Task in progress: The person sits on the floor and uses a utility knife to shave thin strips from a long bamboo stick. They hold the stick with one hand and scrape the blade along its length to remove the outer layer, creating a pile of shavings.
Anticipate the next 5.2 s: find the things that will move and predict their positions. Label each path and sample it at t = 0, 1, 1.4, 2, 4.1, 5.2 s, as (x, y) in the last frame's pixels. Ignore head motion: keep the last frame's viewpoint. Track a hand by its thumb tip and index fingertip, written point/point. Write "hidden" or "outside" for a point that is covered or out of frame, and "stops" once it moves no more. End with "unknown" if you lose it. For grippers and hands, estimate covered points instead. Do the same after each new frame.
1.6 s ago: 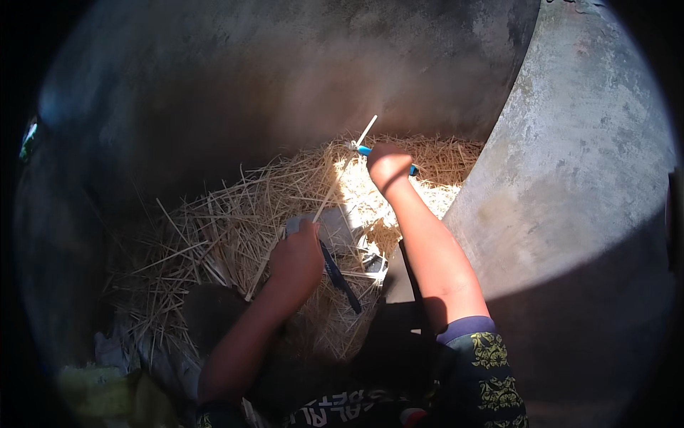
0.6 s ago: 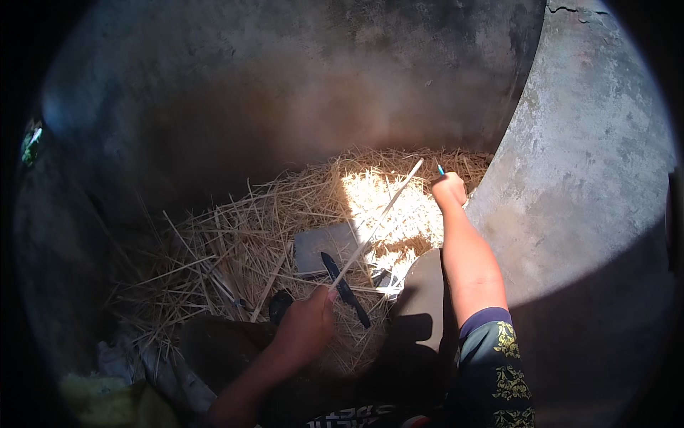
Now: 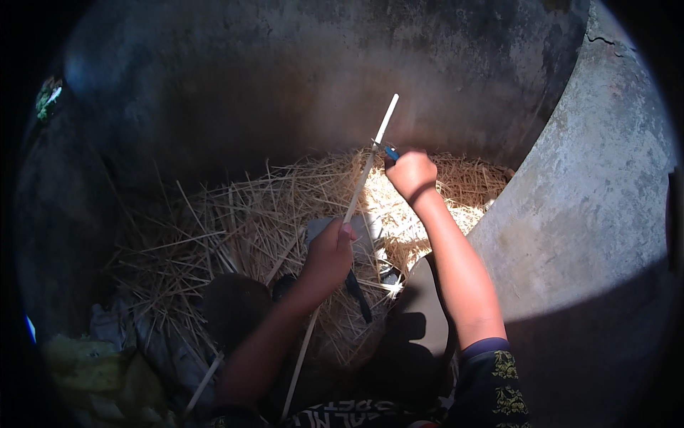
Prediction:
long thin bamboo stick: (346, 221) (350, 239) (362, 245) (337, 214) (345, 212) (336, 215)
blue utility knife: (399, 159) (408, 153) (456, 166) (434, 149) (395, 155) (374, 160)
left hand: (347, 226)/(351, 239) (354, 241)/(355, 257) (365, 246)/(369, 261) (335, 205)/(341, 222) (352, 195)/(353, 224) (341, 198)/(344, 221)
right hand: (390, 156)/(397, 161) (407, 150)/(408, 154) (452, 164)/(453, 166) (422, 144)/(426, 149) (393, 158)/(396, 158) (371, 160)/(375, 162)

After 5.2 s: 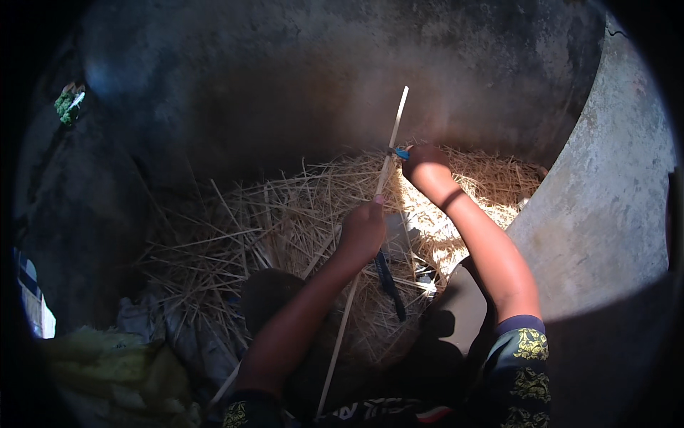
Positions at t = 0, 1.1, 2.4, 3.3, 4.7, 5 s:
long thin bamboo stick: (373, 213) (376, 244) (375, 213) (369, 221) (378, 229) (364, 228)
blue utility knife: (409, 158) (504, 165) (416, 144) (413, 145) (437, 152) (474, 173)
left hand: (379, 196)/(381, 220) (385, 242)/(378, 257) (371, 204)/(374, 230) (370, 218)/(372, 239) (380, 224)/(376, 234) (374, 215)/(377, 229)
right hand: (407, 159)/(410, 161) (493, 165)/(496, 168) (416, 145)/(416, 146) (407, 148)/(410, 149) (434, 146)/(434, 150) (472, 173)/(474, 176)

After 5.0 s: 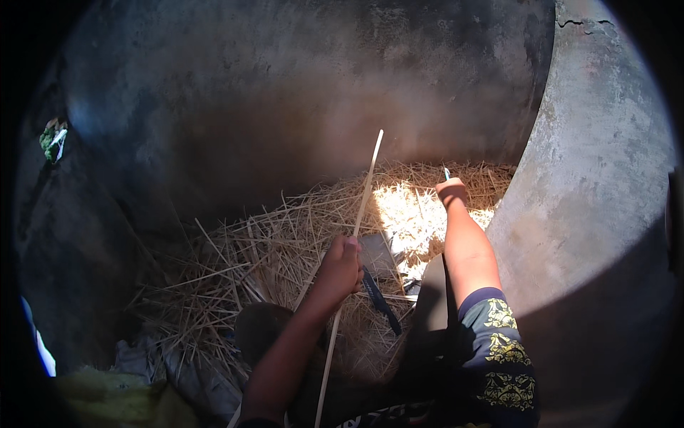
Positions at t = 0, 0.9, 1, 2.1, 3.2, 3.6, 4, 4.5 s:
long thin bamboo stick: (352, 247) (352, 239) (350, 238) (327, 229) (330, 228) (332, 239) (376, 258) (372, 266)
blue utility knife: (450, 183) (380, 170) (374, 171) hidden (480, 168) (481, 171) (417, 213) (406, 203)
handful of bamboo shavings: hidden hidden hidden (439, 243) (468, 121) (473, 190) stops
left hand: (360, 234)/(364, 246) (349, 212)/(356, 230) (347, 212)/(354, 229) (325, 235)/(334, 255) (323, 232)/(333, 251) (329, 232)/(339, 250) (370, 260)/(376, 278) (376, 276)/(374, 289)
right hand: (448, 184)/(450, 186) (370, 175)/(381, 179) (366, 176)/(375, 178) (422, 245)/(447, 237) (474, 160)/(480, 161) (466, 168)/(468, 169) (400, 213)/(411, 218) (412, 197)/(415, 198)

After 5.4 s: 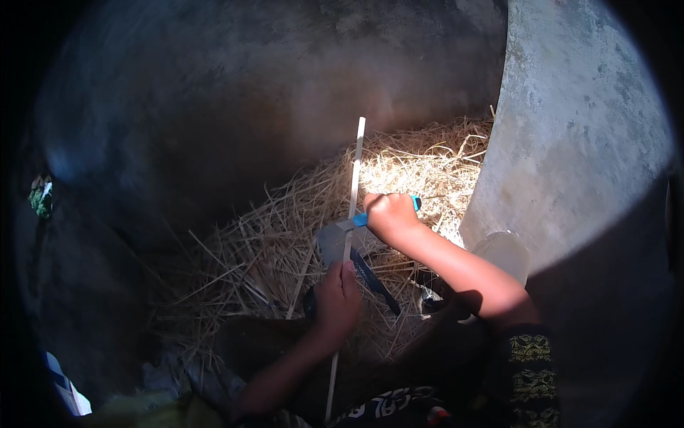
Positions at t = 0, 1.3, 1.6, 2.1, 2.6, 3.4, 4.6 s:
long thin bamboo stick: (346, 259) (352, 241) (429, 285) (362, 263) (383, 268) (381, 260) (386, 256)
blue utility knife: (374, 216) (377, 171) (454, 119) (399, 158) (430, 124) (435, 138) (442, 132)
left hand: (349, 266)/(349, 277) (360, 250)/(369, 268) (425, 293)/(422, 302) (362, 272)/(369, 281) (383, 278)/(388, 288) (383, 269)/(384, 282) (388, 262)/(391, 265)
right hand: (374, 209)/(377, 204) (384, 153)/(386, 153) (442, 109)/(444, 111) (391, 161)/(393, 157) (424, 129)/(428, 130) (430, 135)/(433, 139) (437, 140)/(442, 142)

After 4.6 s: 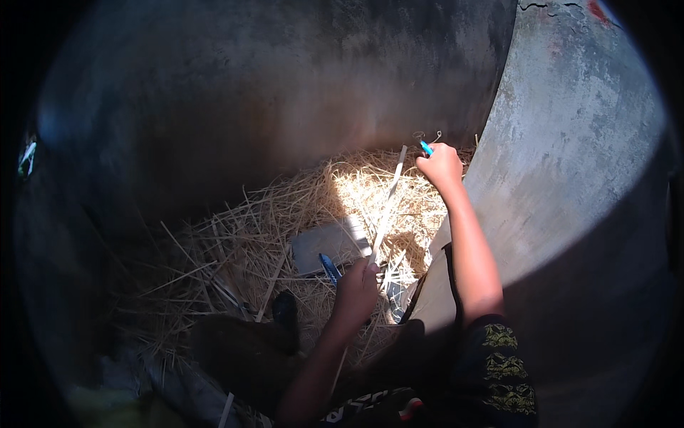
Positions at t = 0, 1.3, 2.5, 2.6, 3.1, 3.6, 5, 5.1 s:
long thin bamboo stick: (372, 260) (386, 263) (377, 275) (378, 270) (346, 247) (349, 252) (338, 239) (332, 241)
blue utility knife: (431, 153) (447, 173) (443, 167) (444, 157) (418, 190) (383, 215) (400, 141) (407, 137)
left hand: (373, 266)/(375, 270) (385, 274)/(379, 278) (382, 274)/(378, 289) (380, 274)/(377, 288) (345, 250)/(343, 270) (349, 254)/(344, 268) (340, 231)/(343, 253) (335, 232)/(339, 254)
right hand: (425, 160)/(429, 162) (440, 169)/(440, 171) (442, 165)/(443, 168) (441, 161)/(443, 164) (407, 191)/(407, 199) (385, 209)/(386, 210) (403, 146)/(403, 152) (408, 143)/(409, 149)

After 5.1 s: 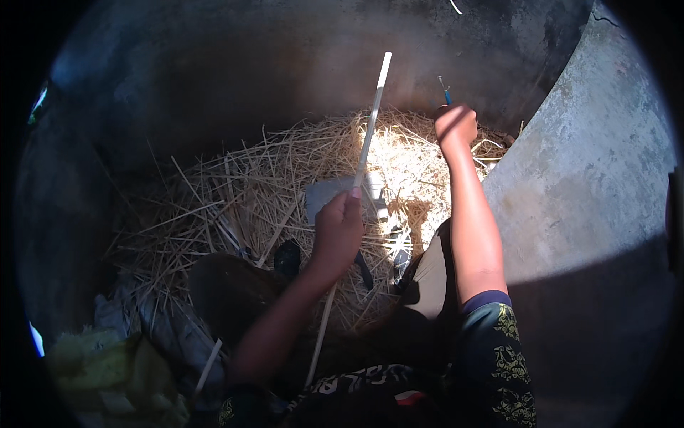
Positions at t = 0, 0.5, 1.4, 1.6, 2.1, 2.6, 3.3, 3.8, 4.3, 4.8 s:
long thin bamboo stick: (354, 199) (271, 198) (326, 211) (335, 213) (357, 223) (373, 201) (374, 202) (385, 196) (387, 194) (386, 201)
blue utility knife: (450, 105) (451, 127) (381, 160) (379, 165) (381, 184) (395, 175) (397, 175) (404, 178) (402, 182) (402, 188)
small digital wristwatch: hidden hidden hidden hidden hidden hidden (231, 231) (303, 171) (312, 206) (317, 220)
left hand: (358, 190)/(358, 214) (276, 177)/(276, 187) (321, 194)/(334, 211) (336, 207)/(347, 216) (241, 235)/(235, 236) (243, 250)/(239, 259) (236, 227)/(235, 228) (298, 169)/(299, 166) (310, 208)/(307, 201) (316, 231)/(312, 225)
right hand: (450, 111)/(450, 118) (427, 118)/(441, 137) (358, 139)/(348, 143) (361, 142)/(351, 156) (360, 169)/(346, 170) (376, 161)/(357, 164) (378, 162)/(359, 164) (382, 168)/(368, 176) (380, 174)/(371, 185) (380, 181)/(370, 190)

